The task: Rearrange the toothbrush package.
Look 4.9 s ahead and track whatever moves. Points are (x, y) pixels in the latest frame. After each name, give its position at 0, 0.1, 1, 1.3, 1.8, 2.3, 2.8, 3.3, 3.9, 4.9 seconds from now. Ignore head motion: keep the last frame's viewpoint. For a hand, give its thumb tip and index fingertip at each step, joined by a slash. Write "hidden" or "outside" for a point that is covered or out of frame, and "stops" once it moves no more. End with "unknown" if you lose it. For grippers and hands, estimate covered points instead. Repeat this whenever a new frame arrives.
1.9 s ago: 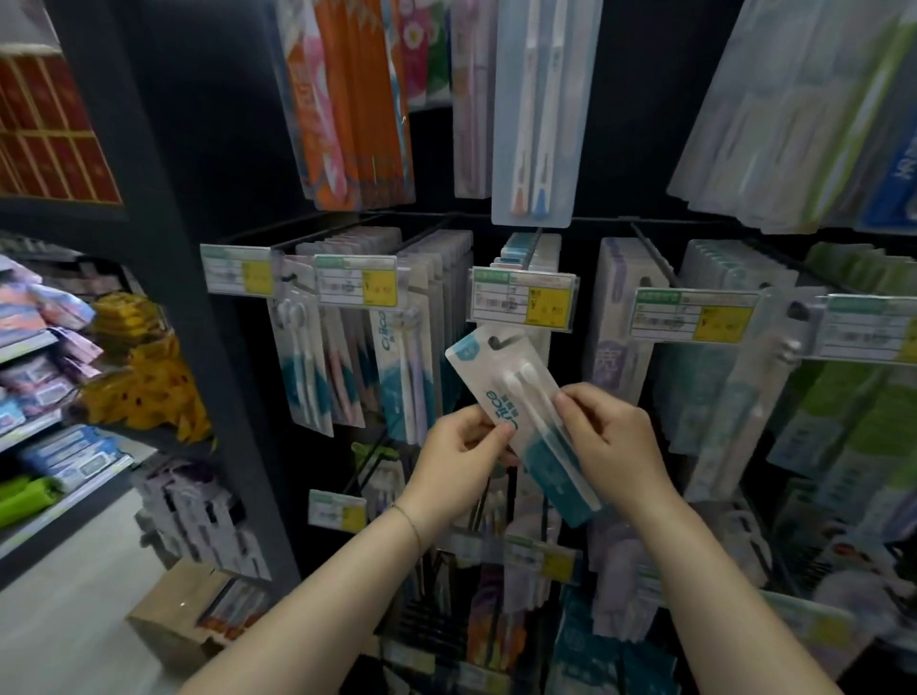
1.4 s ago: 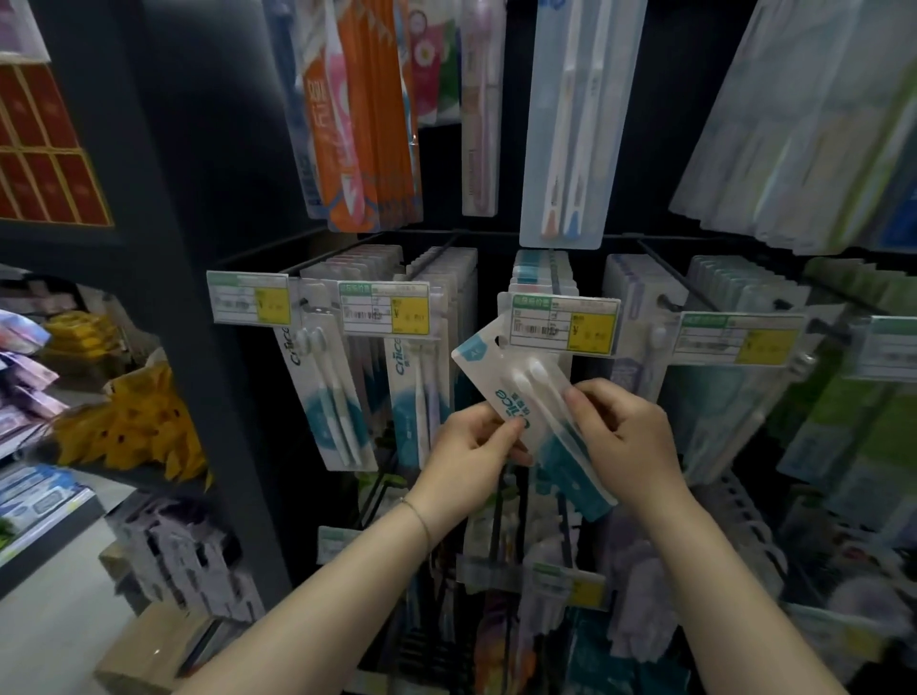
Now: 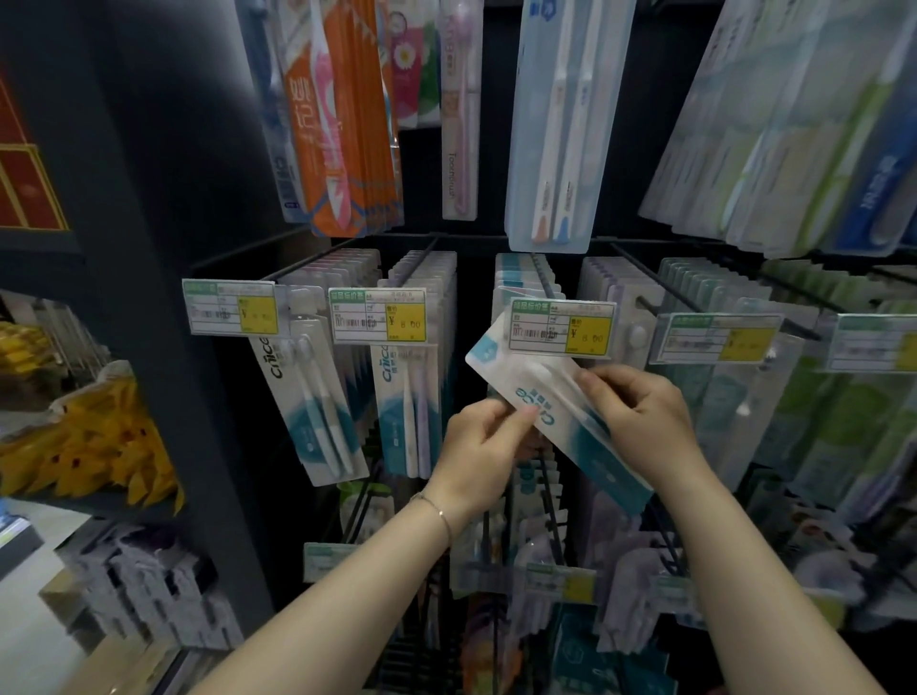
teal and white twin toothbrush pack: (562, 411) (563, 415) (563, 419) (559, 402) (567, 394) (555, 399) (555, 401) (547, 399) (519, 383) (519, 383)
white twin toothbrush pack with pink corner: hidden hidden hidden hidden hidden (503, 396) (509, 392) (505, 384) (441, 433) (325, 442)
left hand: (533, 402)/(542, 426) (489, 401)/(506, 418) (514, 364)/(517, 349) (491, 366)/(500, 346) (484, 366)/(493, 356) (495, 346)/(509, 344) (495, 343)/(514, 347) (488, 354)/(495, 361) (411, 405)/(416, 417) (278, 412)/(280, 417)
right hand: (581, 374)/(572, 387) (586, 382)/(576, 399) (586, 383)/(579, 399) (582, 363)/(571, 372) (594, 356)/(588, 367) (575, 379)/(567, 394) (575, 377)/(568, 395) (574, 380)/(568, 401) (497, 408)/(491, 392) (333, 392)/(333, 406)

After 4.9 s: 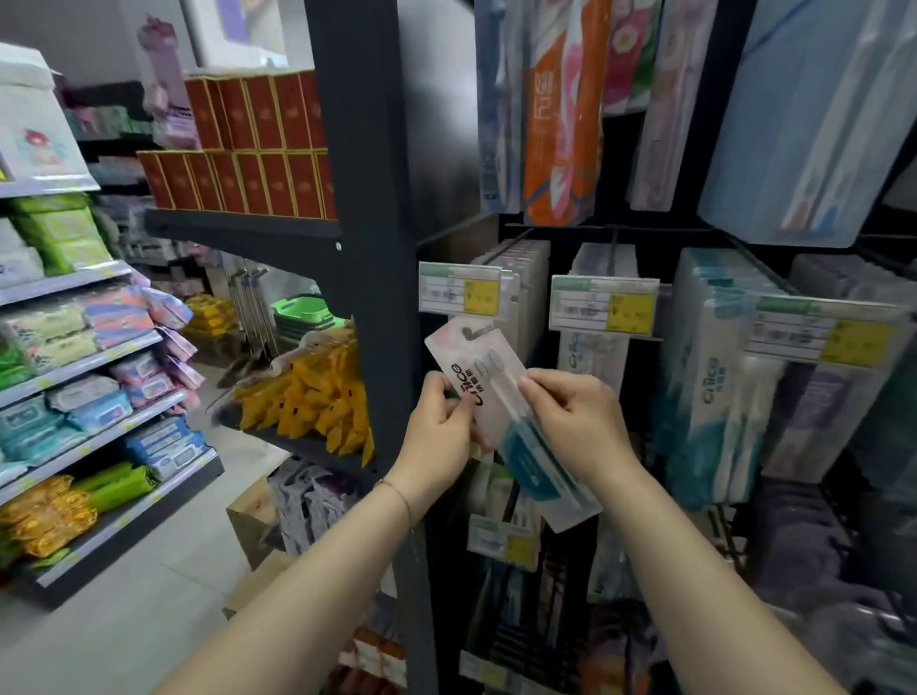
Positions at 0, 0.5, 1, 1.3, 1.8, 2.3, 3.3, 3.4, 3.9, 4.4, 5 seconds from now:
white twin toothbrush pack with pink corner: (512, 423) (505, 390) (475, 375) stops
pale pink single toothbrush pack with purple label: hidden hidden hidden hidden hidden hidden hidden hidden (629, 436) (640, 444) (810, 517)
left hand: (469, 389)/(471, 394) (472, 367)/(471, 351) (468, 411)/(458, 388) (526, 417)/(529, 400) (589, 381)/(587, 333) (557, 364)/(560, 349) (555, 361)/(568, 349) (555, 361)/(569, 348) (573, 382)/(556, 347) (613, 449)/(599, 433) (766, 524)/(781, 518)
right hand: (524, 377)/(518, 390) (527, 343)/(518, 361) (534, 377)/(528, 375) (611, 384)/(619, 369) (604, 370)/(616, 335) (638, 362)/(632, 348) (611, 385)/(592, 380) (617, 382)/(599, 372) (626, 388)/(618, 394) (661, 460)/(661, 486) (816, 519)/(806, 542)

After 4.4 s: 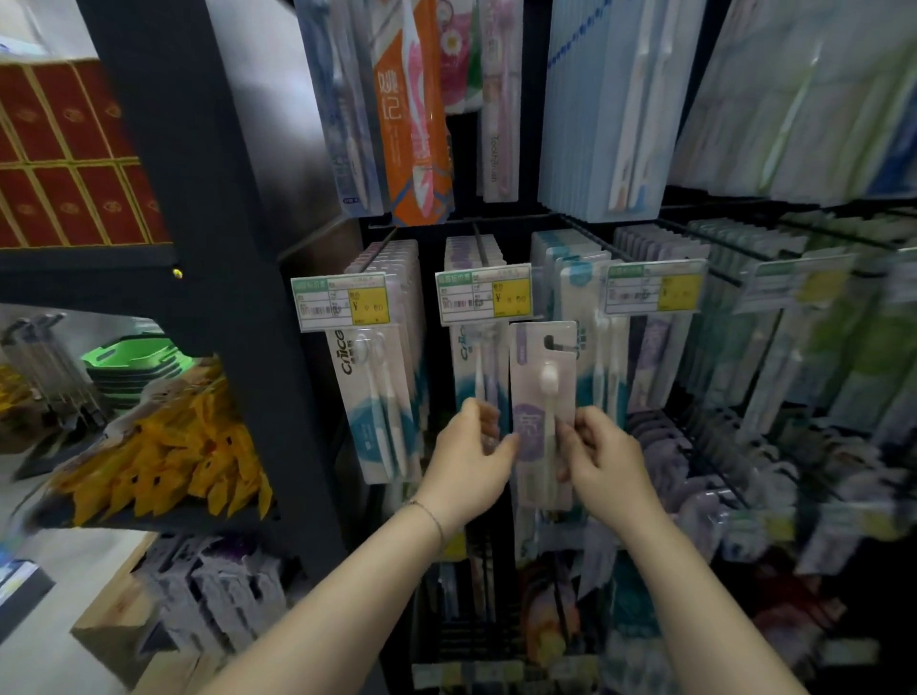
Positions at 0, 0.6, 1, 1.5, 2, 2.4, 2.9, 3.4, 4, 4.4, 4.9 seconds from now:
pale pink single toothbrush pack with purple label: (543, 414) (647, 435) (699, 425) (693, 367) (696, 366) (682, 359) (668, 348) stops
left hand: (519, 424)/(503, 413) (645, 452)/(653, 443) (702, 436)/(710, 426) (686, 368)/(696, 365) (691, 352)/(695, 358) (668, 351)/(672, 359) (692, 386)/(677, 372) (744, 445)/(736, 444) (696, 555)/(679, 550) (619, 602)/(605, 599) (592, 580)/(572, 562)
right hand: (559, 423)/(564, 445) (676, 437)/(673, 457) (734, 418)/(732, 438) (723, 351)/(713, 369) (722, 346)/(712, 359) (712, 346)/(701, 362) (732, 381)/(728, 392) (779, 424)/(769, 420) (739, 541)/(741, 538) (673, 590)/(673, 584) (640, 581)/(635, 549)

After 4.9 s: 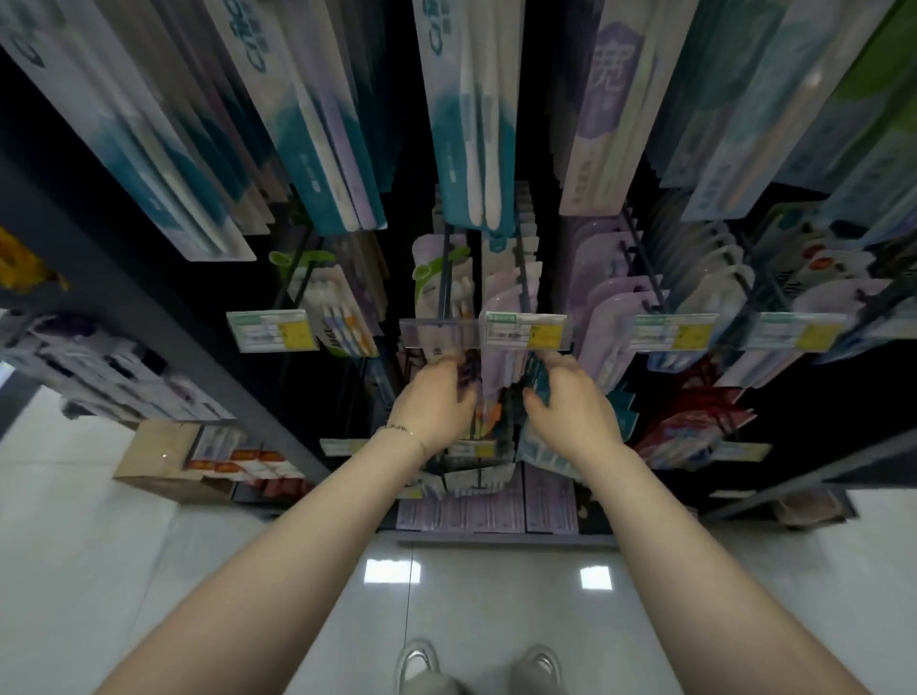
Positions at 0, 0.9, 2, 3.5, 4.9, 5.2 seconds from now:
rounded lilac toothbrush pack: (504, 351) (513, 324) (561, 379) (618, 347) stops
white twin toothbrush pack with pink corner: hidden (513, 289) (513, 289) (513, 289) hidden (493, 344)
left hand: (476, 379)/(465, 362) (470, 352)/(482, 340) (529, 392)/(536, 383) (571, 370)/(563, 360) unknown
right hand: (528, 383)/(536, 352) (526, 343)/(523, 310) (565, 378)/(569, 364) (636, 368)/(648, 357) unknown

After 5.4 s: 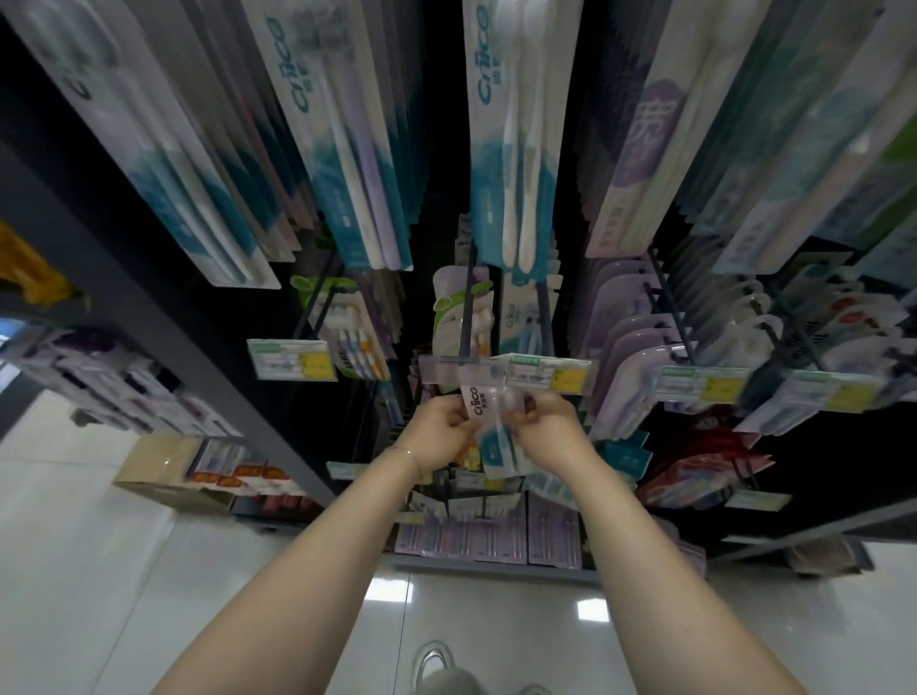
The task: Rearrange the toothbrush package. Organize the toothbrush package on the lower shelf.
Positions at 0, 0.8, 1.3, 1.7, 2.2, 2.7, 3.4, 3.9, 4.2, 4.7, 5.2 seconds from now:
white twin toothbrush pack with pink corner: (497, 418) (399, 426) (232, 289) (120, 191) (147, 158) (153, 167) (177, 126) (184, 127) (181, 130) (158, 111) (158, 111)
left hand: (476, 420)/(489, 413) (379, 429)/(382, 428) (213, 287)/(225, 288) (107, 196)/(115, 191) (98, 136)/(110, 128) (78, 136)/(96, 134) (103, 88)/(129, 95) (113, 102)/(134, 113) (132, 133)/(115, 103) (146, 211)/(126, 184) (186, 264)/(183, 263)
right hand: (515, 410)/(502, 413) (422, 415)/(404, 404) (247, 257)/(234, 216) (133, 144)/(73, 70) (121, 64)/(113, 36) (115, 69)/(107, 34) (110, 6)/outside (172, 65)/(171, 62) (168, 74)/(162, 59) (182, 127)/(185, 103) (211, 224)/(214, 215)

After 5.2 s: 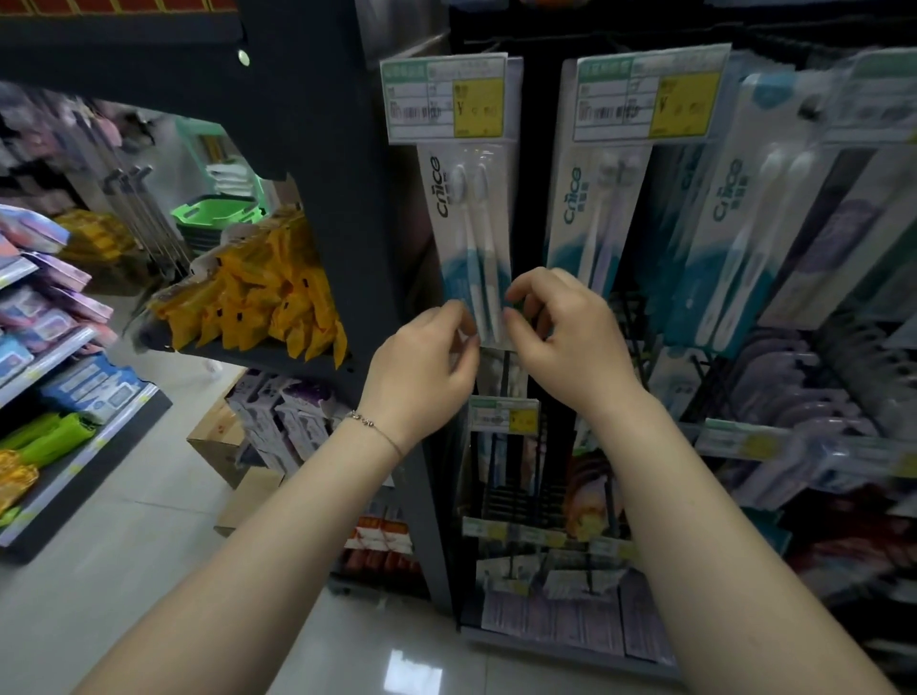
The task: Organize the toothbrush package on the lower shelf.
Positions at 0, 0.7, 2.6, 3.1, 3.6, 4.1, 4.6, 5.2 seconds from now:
rounded lilac toothbrush pack: hidden hidden hidden (465, 366) (456, 404) (485, 465) (581, 486) (761, 512)
left hand: (476, 335)/(471, 334) (528, 489)/(520, 486) (487, 366)/(485, 360) (471, 380)/(473, 380) (465, 429)/(461, 431) (472, 482)/(475, 487) (556, 503)/(555, 511) (731, 503)/(721, 492)
right hand: (508, 306)/(509, 300) (578, 428)/(574, 432) (521, 374)/(511, 370) (516, 374)/(504, 372) (528, 417)/(523, 407) (515, 474)/(520, 446) (584, 491)/(580, 482) (767, 507)/(769, 502)

